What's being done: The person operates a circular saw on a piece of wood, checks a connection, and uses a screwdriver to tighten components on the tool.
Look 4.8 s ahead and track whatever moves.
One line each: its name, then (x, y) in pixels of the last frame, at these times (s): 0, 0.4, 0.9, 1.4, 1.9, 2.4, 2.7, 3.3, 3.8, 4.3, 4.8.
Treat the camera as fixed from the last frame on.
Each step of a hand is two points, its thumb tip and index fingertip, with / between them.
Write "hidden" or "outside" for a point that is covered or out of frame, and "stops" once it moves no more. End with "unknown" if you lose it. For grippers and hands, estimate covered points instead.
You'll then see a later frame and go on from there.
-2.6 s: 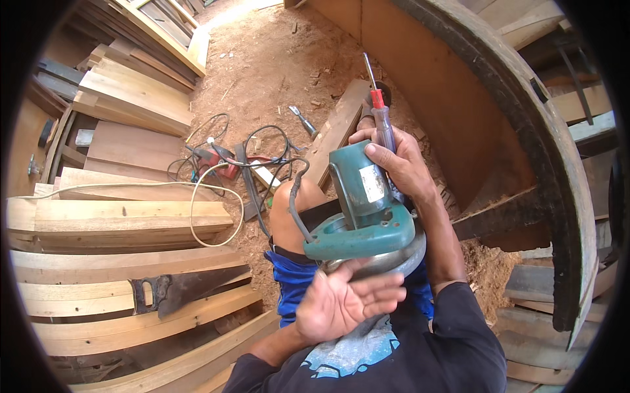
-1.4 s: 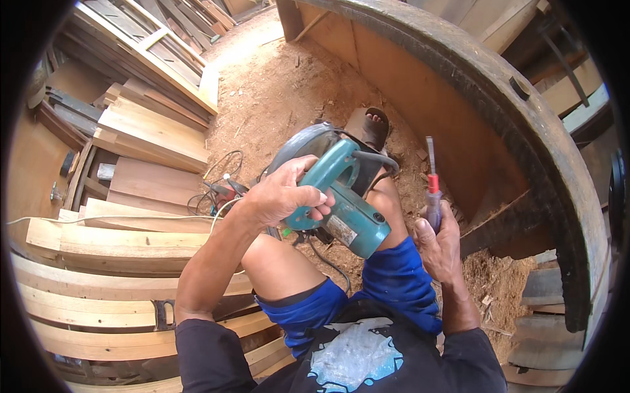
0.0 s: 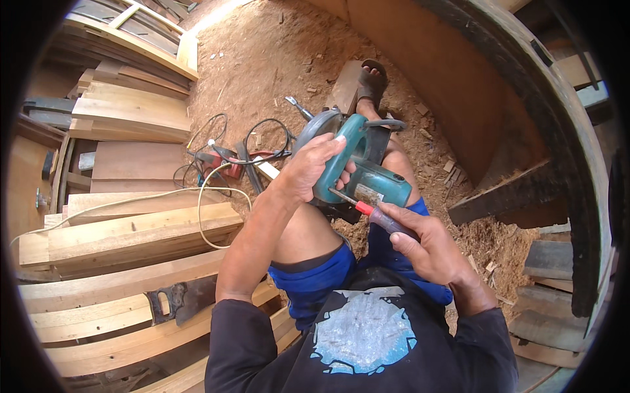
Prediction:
screwdriver with clear and red handle: (374, 214) (371, 211) (374, 209) (375, 210) (379, 210) (379, 207) (377, 204) (379, 206) (379, 207) (388, 198) (381, 206)
left hand: (341, 136)/(347, 149) (333, 134)/(343, 145) (331, 135)/(346, 144) (331, 134)/(347, 143) (334, 135)/(349, 144) (325, 130)/(350, 142) (321, 126)/(348, 139) (322, 127)/(348, 140) (321, 127)/(348, 140) (319, 126)/(346, 140) (316, 123)/(345, 138)
right hand: (393, 242)/(381, 212) (389, 235)/(377, 202) (395, 231)/(386, 197) (397, 240)/(385, 210) (403, 238)/(405, 201) (406, 228)/(411, 198) (407, 231)/(406, 201) (406, 226)/(411, 201) (407, 220)/(409, 201) (423, 209)/(421, 191) (410, 226)/(412, 202)

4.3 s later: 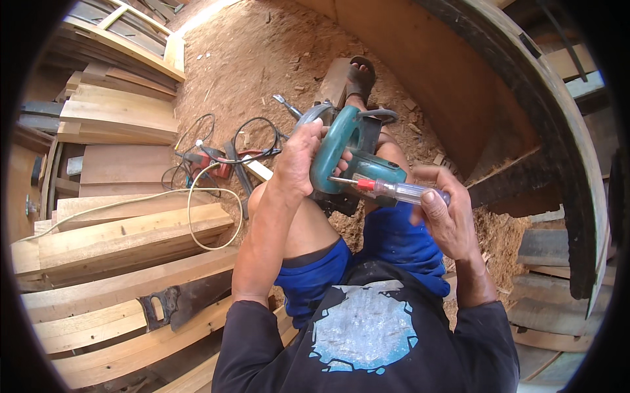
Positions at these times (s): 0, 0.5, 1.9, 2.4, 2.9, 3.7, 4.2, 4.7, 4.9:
teal circular saw: (348, 158) (347, 157) (347, 157) (348, 158) (349, 157) (343, 149) (342, 160) (333, 161) (337, 157)
screwdriver with clear and red handle: (384, 188) (377, 197) (378, 196) (382, 196) (397, 195) (308, 183) (435, 169) (429, 161) (438, 146)
left hand: (310, 120)/(338, 134) (308, 117)/(337, 131) (310, 116)/(339, 130) (312, 119)/(340, 131) (314, 119)/(342, 132) (304, 120)/(333, 131) (306, 130)/(332, 136) (297, 135)/(320, 139) (312, 132)/(328, 136)
right hand: (420, 197)/(417, 180) (407, 216)/(408, 191) (409, 222)/(404, 195) (409, 223)/(407, 195) (425, 211)/(420, 202) (348, 191)/(352, 181) (429, 181)/(431, 183) (422, 172)/(424, 177) (441, 163)/(439, 160)

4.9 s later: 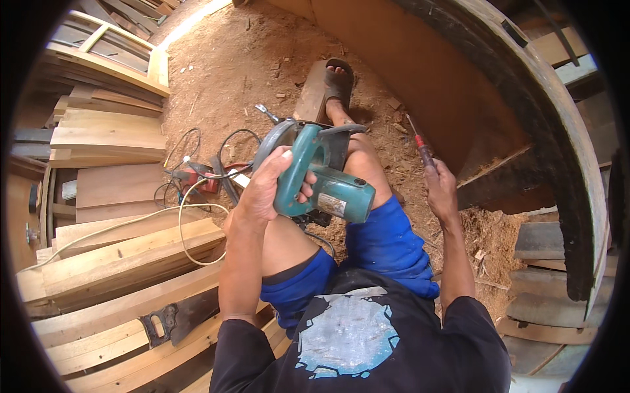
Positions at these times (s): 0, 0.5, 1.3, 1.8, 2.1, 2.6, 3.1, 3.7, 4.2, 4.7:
screwdriver with clear and red handle: (422, 148) (372, 177) (359, 173) (360, 164) (361, 174) (363, 163) (361, 163) (363, 157) (363, 160) (365, 154)
left hand: (283, 151)/(302, 152) (294, 165)/(303, 143) (308, 180)/(306, 138) (308, 177)/(305, 135) (311, 176)/(308, 138) (310, 173)/(306, 136) (301, 156)/(306, 134) (299, 149)/(306, 132) stops
right hand: (425, 166)/(424, 162) (395, 202)/(388, 174) (377, 195)/(364, 170) (379, 175)/(367, 142) (372, 192)/(363, 176) (394, 178)/(378, 172) (389, 172)/(371, 176) (389, 166)/(378, 176) (395, 173)/(379, 180) (398, 156)/(383, 161)

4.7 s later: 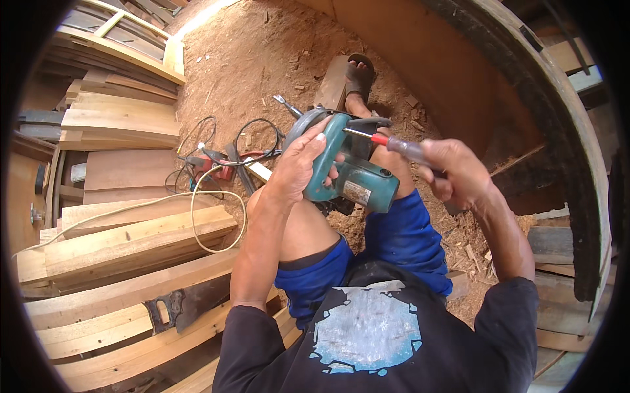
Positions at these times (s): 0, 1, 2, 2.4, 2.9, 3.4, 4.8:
screwdriver with clear and red handle: (390, 142) (389, 138) (390, 146) (393, 139) (390, 144) (391, 147) (347, 113)
right hand: (422, 145)/(405, 150) (432, 125)/(412, 144) (419, 148)/(411, 163) (432, 131)/(425, 127) (418, 157)/(418, 141) (412, 168)/(412, 149) (347, 129)/(352, 110)

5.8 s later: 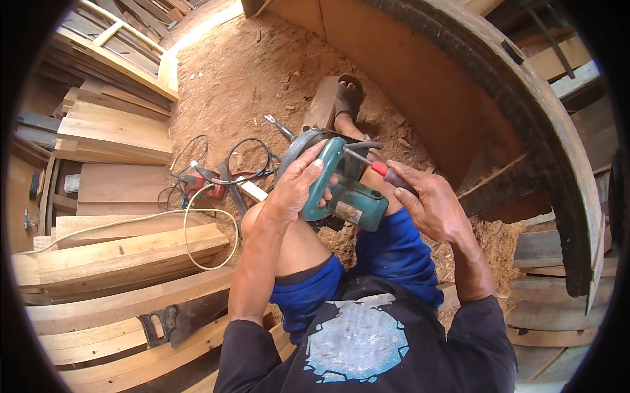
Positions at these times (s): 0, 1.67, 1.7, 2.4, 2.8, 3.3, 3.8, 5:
screwdriver with clear and red handle: (388, 174) (385, 169) (385, 169) (387, 171) (386, 174) (386, 173) (393, 175) (346, 139)
right hand: (398, 192)/(391, 165) (408, 178)/(413, 162) (409, 177)/(414, 158) (415, 190)/(406, 167) (416, 198)/(405, 174) (414, 191)/(413, 168) (421, 193)/(420, 176) (341, 157)/(349, 155)

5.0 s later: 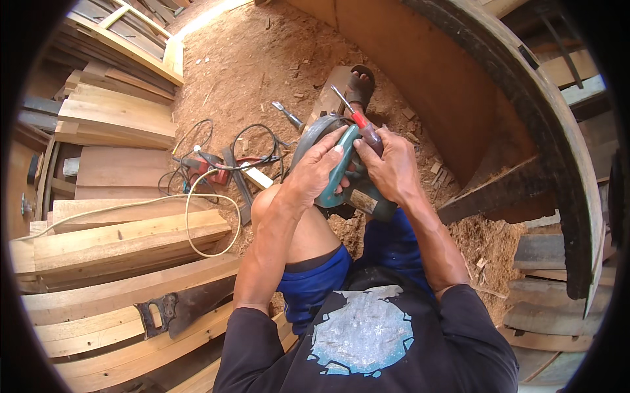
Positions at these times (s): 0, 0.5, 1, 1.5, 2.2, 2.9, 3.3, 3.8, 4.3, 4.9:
screwdriver with clear and red handle: (364, 127) (362, 127) (360, 127) (354, 134) (352, 134) (351, 136) (349, 139) (360, 139) (362, 143) (406, 134)
right hand: (359, 145)/(366, 144) (365, 148)/(370, 123) (366, 147)/(371, 129) (365, 151)/(370, 142) (362, 154)/(361, 134) (361, 151)/(365, 140) (363, 153)/(370, 148) (360, 153)/(367, 150) (362, 150)/(366, 143) (398, 140)/(399, 126)

